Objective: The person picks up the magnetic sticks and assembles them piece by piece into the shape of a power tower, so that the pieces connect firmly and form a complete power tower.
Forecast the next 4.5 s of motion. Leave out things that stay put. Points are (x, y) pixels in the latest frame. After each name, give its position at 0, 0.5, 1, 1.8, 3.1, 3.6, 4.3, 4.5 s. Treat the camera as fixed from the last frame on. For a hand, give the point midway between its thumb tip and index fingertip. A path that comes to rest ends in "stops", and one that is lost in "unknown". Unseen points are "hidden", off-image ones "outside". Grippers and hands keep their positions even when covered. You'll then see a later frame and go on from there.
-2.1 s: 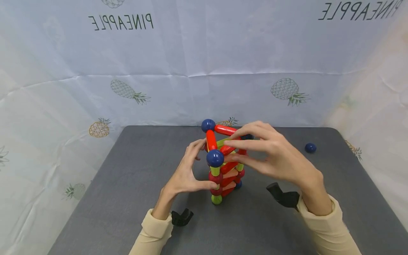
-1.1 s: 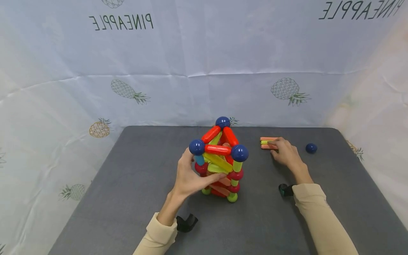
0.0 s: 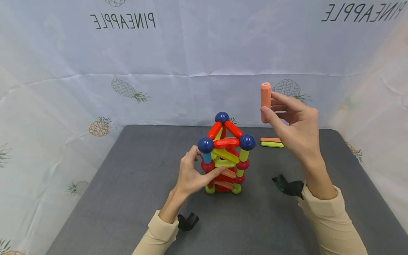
colorful magnetic stick tower: (225, 158) (225, 159) (225, 159) (225, 159) (227, 169) (222, 172) (223, 165) (224, 162)
salmon magnetic stick: (266, 103) (249, 120) (240, 118) (236, 117) (211, 112) stops
lime green magnetic stick: (272, 145) (272, 145) (272, 145) (272, 145) (270, 151) (269, 133) (254, 119) (245, 118)
right hand: (267, 104) (250, 119) (242, 119) (239, 121) (273, 151) (270, 133) (257, 119) (247, 121)

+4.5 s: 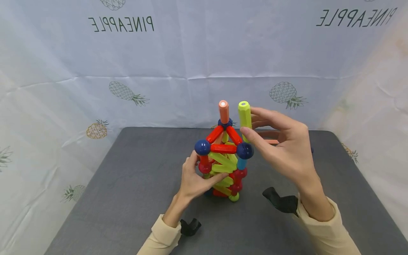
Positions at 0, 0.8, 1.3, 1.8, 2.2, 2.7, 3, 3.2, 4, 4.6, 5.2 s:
lime green magnetic stick: (245, 121) (236, 127) (230, 116) stops
salmon magnetic stick: (270, 142) (270, 142) (270, 142) (265, 145) (266, 141) (265, 115) (258, 116) (250, 122) (236, 125) stops
left hand: (219, 163) (219, 163) (216, 165) (203, 166) (208, 162) (211, 164) (218, 164) stops
right hand: (246, 123) (237, 126) (262, 123) (267, 147) (265, 142) (265, 111) (258, 112) (248, 118) (235, 122) (234, 124) (259, 113)

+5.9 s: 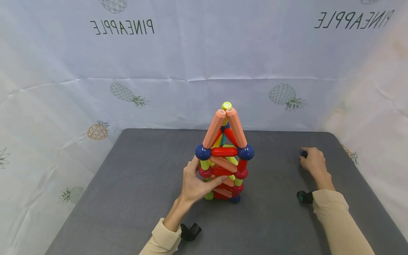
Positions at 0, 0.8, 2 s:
dark blue magnetic ball: (305, 154) (291, 126) (223, 101)
right hand: (305, 153) (291, 122) (222, 104)

